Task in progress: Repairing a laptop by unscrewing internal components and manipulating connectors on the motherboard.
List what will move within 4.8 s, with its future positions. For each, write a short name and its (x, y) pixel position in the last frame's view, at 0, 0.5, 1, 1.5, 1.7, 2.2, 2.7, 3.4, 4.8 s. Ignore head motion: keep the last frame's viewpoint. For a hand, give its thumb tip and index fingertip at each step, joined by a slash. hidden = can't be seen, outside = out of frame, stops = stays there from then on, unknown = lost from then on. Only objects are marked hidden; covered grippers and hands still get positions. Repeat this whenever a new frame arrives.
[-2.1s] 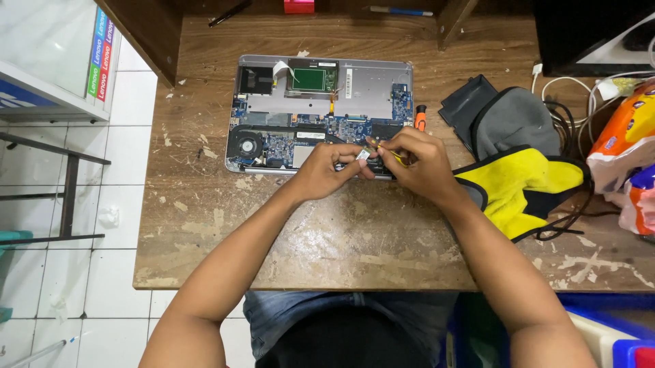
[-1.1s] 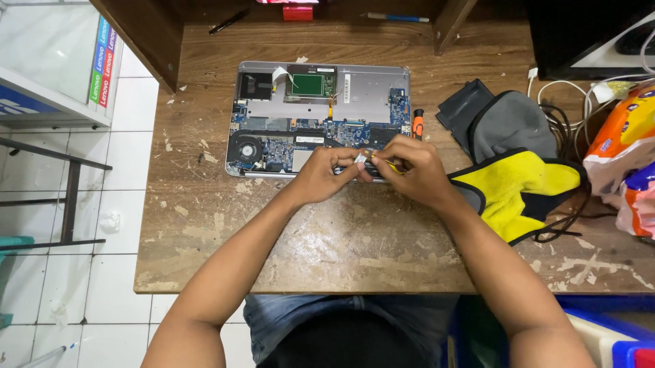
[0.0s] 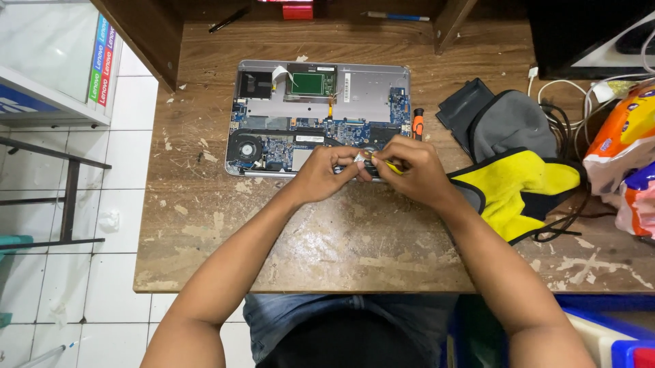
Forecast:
right hand: (375, 161)/(373, 160) (379, 156)/(379, 157) (372, 163)/(373, 164) (373, 162)/(376, 163) (373, 164)/(375, 168) (375, 162)/(377, 162) (375, 161)/(371, 161) (383, 152)/(384, 150) (372, 162)/(378, 166)

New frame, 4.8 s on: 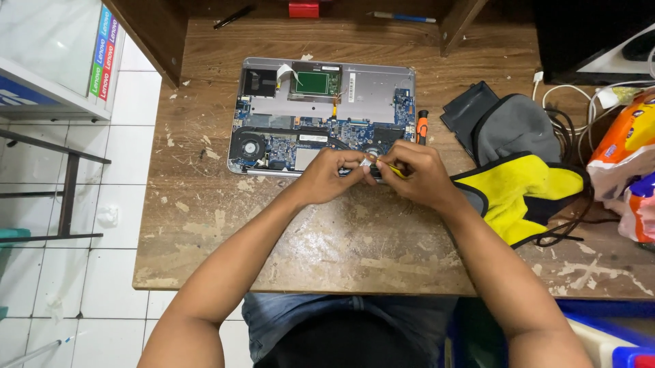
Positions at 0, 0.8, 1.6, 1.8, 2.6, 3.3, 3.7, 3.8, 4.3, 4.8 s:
right hand: (376, 162)/(381, 167) (382, 156)/(386, 159) (378, 163)/(382, 163) (385, 153)/(389, 154) (379, 161)/(381, 162) (376, 159)/(382, 162) (381, 157)/(383, 159) (385, 157)/(387, 159) (379, 163)/(386, 166) (383, 152)/(387, 155)

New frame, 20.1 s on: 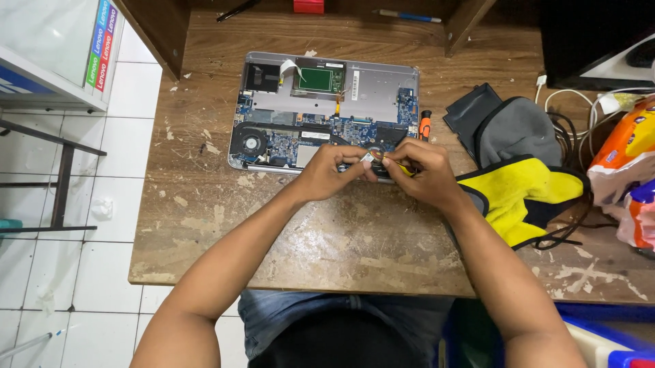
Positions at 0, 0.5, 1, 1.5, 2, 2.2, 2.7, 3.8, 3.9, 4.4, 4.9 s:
small circuit card with white label: (367, 158) (367, 159) (365, 154) (369, 161) (373, 168) (369, 162) (369, 159) (368, 159) (366, 159) (358, 149) (363, 152)
left hand: (371, 164)/(381, 164) (372, 165)/(382, 166) (369, 161)/(378, 159) (374, 166)/(378, 170) (377, 177)/(382, 177) (373, 169)/(382, 167) (372, 165)/(381, 164) (372, 163)/(382, 163) (371, 164)/(380, 162) (364, 155)/(370, 146) (366, 159)/(365, 153)

